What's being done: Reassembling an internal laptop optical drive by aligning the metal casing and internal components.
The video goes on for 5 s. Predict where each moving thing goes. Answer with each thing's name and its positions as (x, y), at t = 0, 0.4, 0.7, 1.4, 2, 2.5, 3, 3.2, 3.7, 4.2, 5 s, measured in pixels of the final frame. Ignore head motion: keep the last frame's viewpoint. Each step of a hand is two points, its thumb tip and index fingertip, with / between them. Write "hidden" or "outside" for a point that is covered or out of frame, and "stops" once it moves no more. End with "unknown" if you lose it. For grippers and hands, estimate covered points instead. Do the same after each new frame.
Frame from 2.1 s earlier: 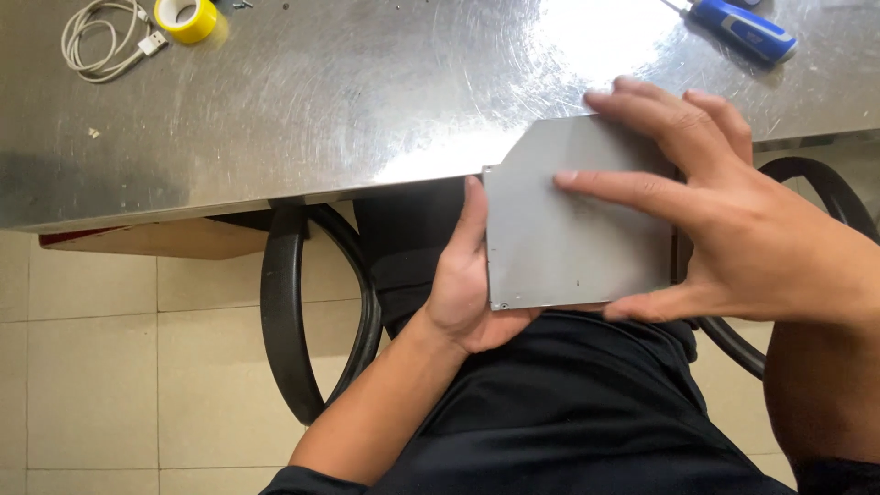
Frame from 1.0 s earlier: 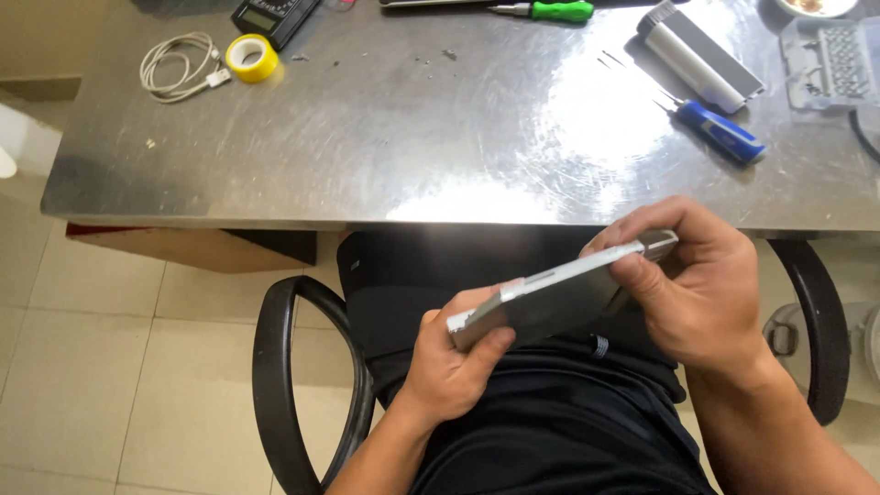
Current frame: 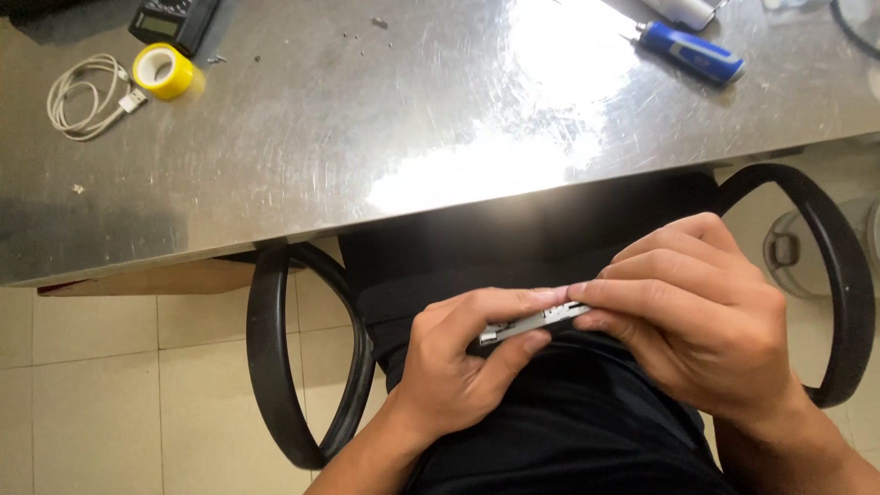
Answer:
slim laptop optical drive body: (557, 311) (536, 310) (530, 326) (514, 341) (508, 322) (501, 323) (506, 307) (520, 297) (489, 297) (518, 334) (500, 332)
gray metal drive cover plate: (553, 318) (534, 316) (528, 335) (515, 346) (507, 330) (501, 332) (512, 321) (523, 308) (513, 302) (545, 334) (540, 336)
left hand: (546, 337)/(545, 298) (522, 327)/(534, 303) (521, 346)/(541, 316) (510, 352)/(514, 327) (514, 352)/(516, 311) (496, 344)/(510, 310) (504, 361)/(527, 267) (486, 340)/(525, 245) (529, 376)/(477, 298) (505, 360)/(476, 264) (518, 370)/(459, 244)
right hand: (571, 311)/(579, 296) (554, 309)/(560, 309) (552, 317)/(558, 327) (528, 328)/(534, 324) (522, 318)/(524, 317) (519, 321)/(530, 325) (521, 291)/(528, 285) (522, 269)/(544, 239) (578, 356)/(542, 198) (544, 367)/(506, 238) (531, 345)/(504, 246)

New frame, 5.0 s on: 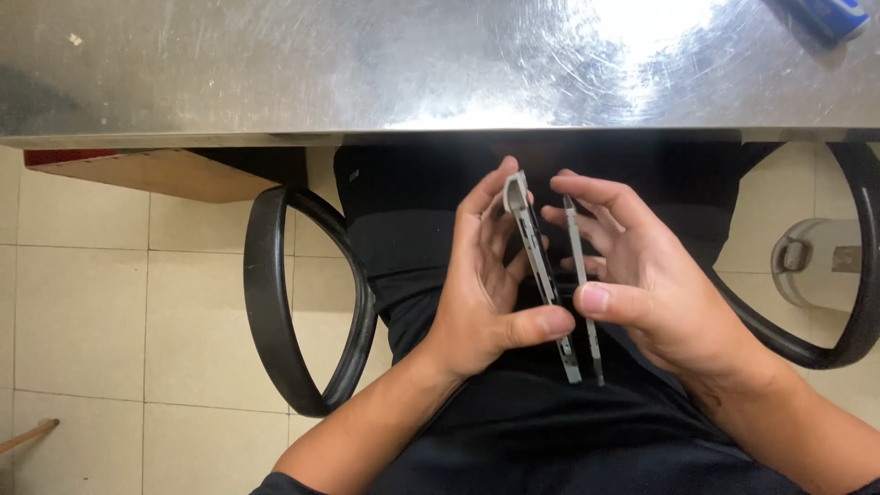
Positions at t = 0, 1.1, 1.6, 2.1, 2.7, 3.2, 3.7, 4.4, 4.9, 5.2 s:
slim laptop optical drive body: (542, 275) (555, 274) (557, 273) (560, 271) (562, 276) (563, 278) (559, 278) (555, 275) (539, 262) (517, 241)
gray metal drive cover plate: (583, 286) (569, 284) (571, 283) (573, 281) (577, 283) (575, 284) (571, 284) (566, 282) (577, 275) (561, 272)
left hand: (562, 316)/(508, 174) (570, 320)/(518, 175) (568, 315)/(520, 175) (570, 314)/(521, 175) (573, 320)/(523, 173) (574, 322)/(524, 174) (574, 319)/(523, 174) (568, 318)/(523, 174) (550, 283)/(512, 175) (511, 269)/(500, 167)
right hand: (581, 292)/(554, 186) (567, 290)/(538, 191) (569, 285)/(541, 195) (574, 285)/(541, 195) (583, 288)/(543, 191) (583, 292)/(543, 189) (594, 299)/(545, 188) (582, 292)/(541, 187) (577, 266)/(557, 181) (555, 259)/(565, 179)

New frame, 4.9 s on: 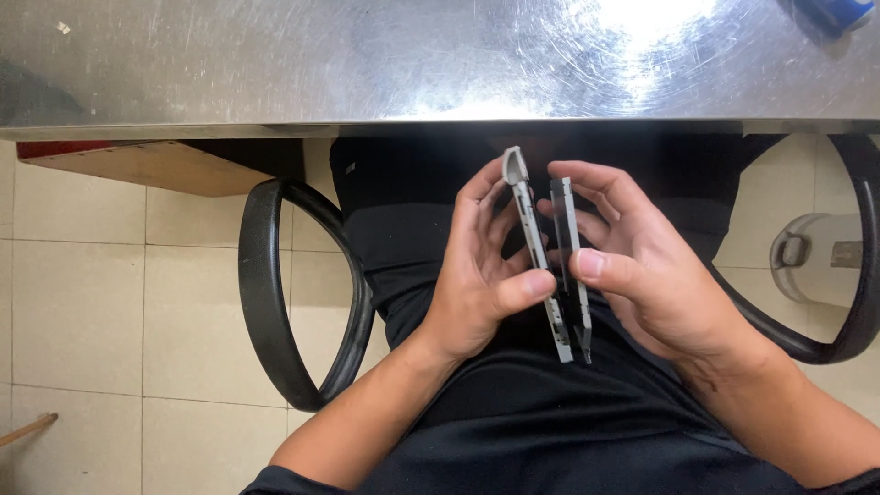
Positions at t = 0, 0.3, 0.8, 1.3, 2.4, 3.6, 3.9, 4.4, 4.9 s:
slim laptop optical drive body: (536, 254) (514, 233) (491, 232) (446, 219) (464, 178) (463, 170) (453, 171) (453, 166) (449, 150)
gray metal drive cover plate: (575, 268) (559, 264) (516, 275) (539, 228) (479, 175) (466, 175) (458, 169) (455, 162) (452, 141)
left hand: (547, 275)/(509, 165) (508, 261)/(497, 158) (411, 236)/(494, 190) (385, 202)/(475, 165) (301, 141)/(448, 66) (267, 122)/(412, 39) (258, 113)/(410, 30) (260, 114)/(421, 19) (264, 113)/(380, 13)
right hand: (575, 258)/(555, 172) (552, 251)/(563, 170) (559, 323)/(558, 182) (562, 366)/(537, 190) (545, 319)/(451, 134) (532, 298)/(429, 117) (577, 307)/(435, 119) (571, 299)/(440, 110) (566, 293)/(435, 105)

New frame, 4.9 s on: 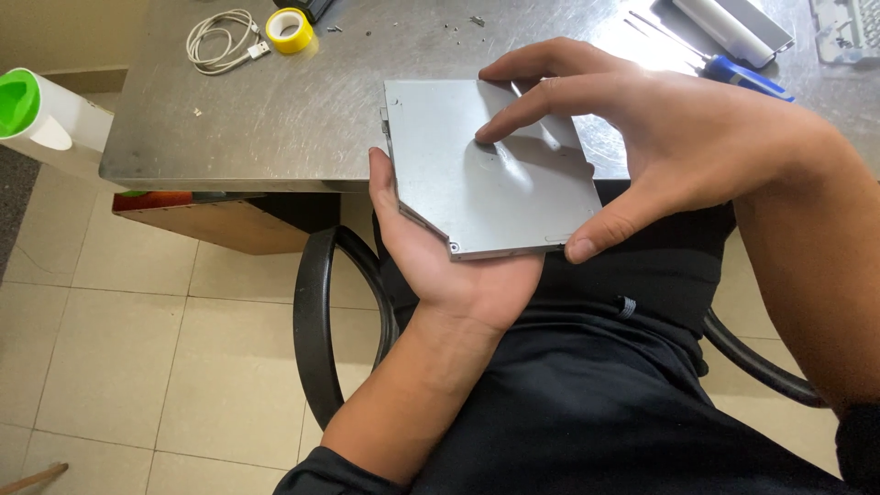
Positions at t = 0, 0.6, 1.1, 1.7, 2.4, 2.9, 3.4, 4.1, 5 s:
slim laptop optical drive body: (491, 176) (484, 154) (494, 149) (497, 161) (518, 191) (548, 178) (554, 175) (562, 169) (563, 161)
gray metal drive cover plate: (495, 165) (489, 162) (499, 163) (501, 177) (533, 212) (572, 205) (572, 196) (584, 185) (592, 188)
left hand: (377, 149)/(453, 95) (368, 143)/(476, 88) (373, 152)/(472, 95) (395, 182)/(477, 124) (516, 240)/(506, 85) (523, 190)/(503, 89) (538, 176)/(513, 86) (574, 182)/(525, 87) (565, 181)/(526, 78)
right hand: (572, 265)/(485, 145) (563, 276)/(490, 144) (552, 272)/(497, 156) (552, 280)/(501, 177) (593, 315)/(549, 213) (583, 319)/(580, 152) (573, 313)/(572, 130) (578, 302)/(586, 92) (579, 304)/(603, 97)

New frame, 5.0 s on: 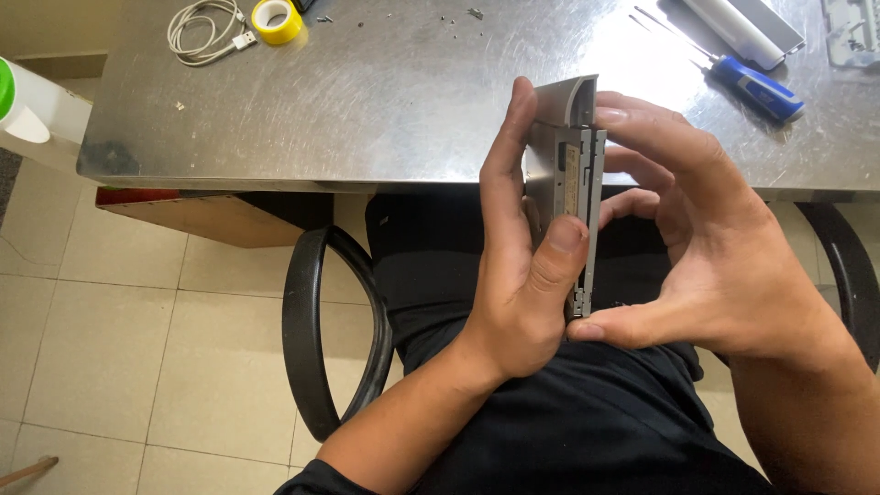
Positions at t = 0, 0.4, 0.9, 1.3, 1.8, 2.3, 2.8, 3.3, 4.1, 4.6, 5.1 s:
slim laptop optical drive body: (567, 197) (566, 199) (564, 203) (555, 203) (527, 205) (513, 203) (517, 217) (550, 200) (552, 211) (533, 215) (595, 291)
gray metal drive cover plate: (595, 220) (596, 222) (594, 225) (585, 225) (534, 221) (513, 226) (514, 240) (544, 221) (546, 230) (534, 228) (597, 300)
left hand: (569, 226)/(527, 101) (574, 225)/(527, 104) (573, 229)/(527, 111) (555, 230)/(524, 111) (461, 208)/(537, 156) (412, 193)/(513, 139) (447, 182)/(530, 157) (472, 185)/(524, 167) (513, 208)/(534, 169) (487, 221)/(492, 176) (541, 332)/(569, 278)
right hand: (579, 340)/(610, 124) (589, 338)/(613, 126) (578, 333)/(608, 130) (579, 334)/(597, 129) (509, 331)/(537, 112) (581, 377)/(689, 117) (564, 414)/(787, 157) (594, 362)/(618, 181) (586, 356)/(592, 197) (616, 275)/(627, 251) (654, 303)/(655, 269)

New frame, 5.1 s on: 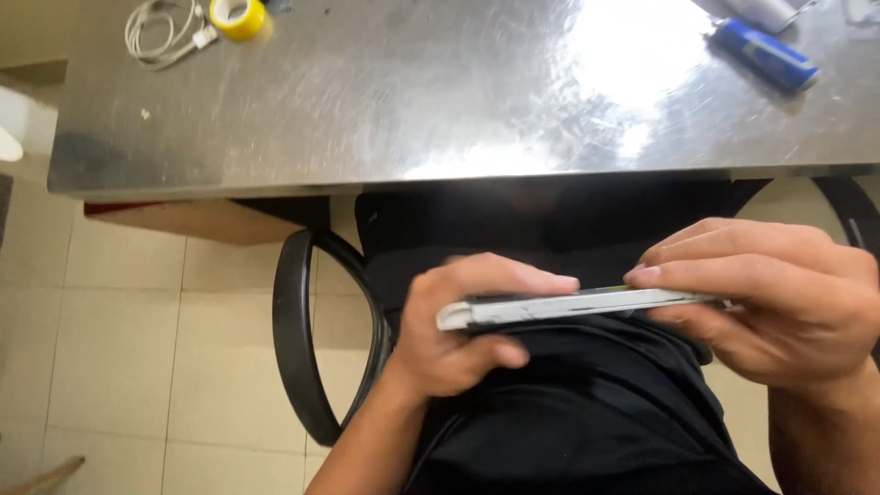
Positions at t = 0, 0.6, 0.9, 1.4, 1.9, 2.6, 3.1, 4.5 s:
slim laptop optical drive body: (584, 302) (602, 321) (598, 308) (601, 318) (569, 289) (533, 280) (524, 304) (526, 306)
gray metal drive cover plate: (587, 312) (601, 341) (597, 318) (599, 326) (566, 310) (543, 280) (536, 294) (556, 293)
left hand: (523, 359)/(557, 287) (567, 392)/(544, 307) (562, 346)/(540, 298) (563, 362)/(547, 322) (516, 314)/(515, 297) (558, 406)/(514, 281) (559, 392)/(505, 220) (550, 385)/(503, 219)
right hand: (651, 312)/(651, 273) (624, 328)/(634, 330) (613, 312)/(620, 312) (622, 329)/(627, 312) (587, 295)/(594, 274) (541, 317)/(559, 184) (526, 356)/(531, 215) (555, 292)/(569, 215)

